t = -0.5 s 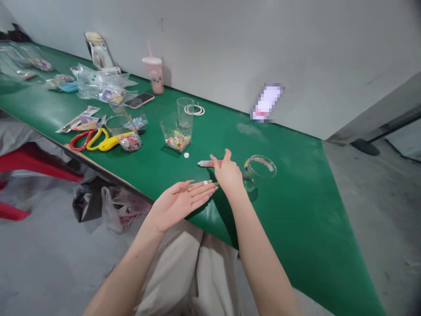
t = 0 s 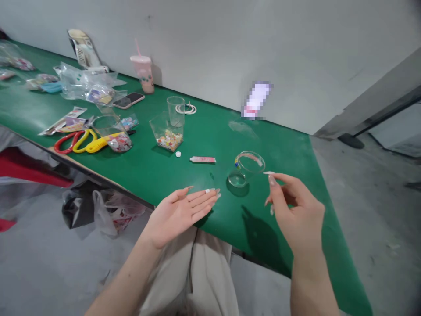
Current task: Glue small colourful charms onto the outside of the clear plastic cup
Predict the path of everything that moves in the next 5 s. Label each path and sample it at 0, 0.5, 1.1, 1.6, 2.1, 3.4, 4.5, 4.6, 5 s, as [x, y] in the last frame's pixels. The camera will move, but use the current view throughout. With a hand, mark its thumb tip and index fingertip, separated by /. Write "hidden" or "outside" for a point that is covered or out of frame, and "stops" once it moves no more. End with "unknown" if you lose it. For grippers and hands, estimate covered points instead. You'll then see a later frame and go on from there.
clear plastic cup decorated with charms: [245, 169] [245, 169] [247, 171] [246, 180] [242, 185] stops
small white charm: [207, 190] [219, 190] [226, 187] [227, 191] [227, 191] [225, 191] stops
left hand: [190, 190]/[211, 191] [198, 185]/[220, 189] [202, 180]/[226, 185] [203, 184]/[224, 189] [204, 183]/[224, 191] [203, 183]/[221, 189] [201, 185]/[225, 190] stops
right hand: [272, 185]/[268, 180] [245, 186]/[267, 157] [236, 182]/[251, 160] [247, 186]/[253, 165] [247, 188]/[249, 168] stops

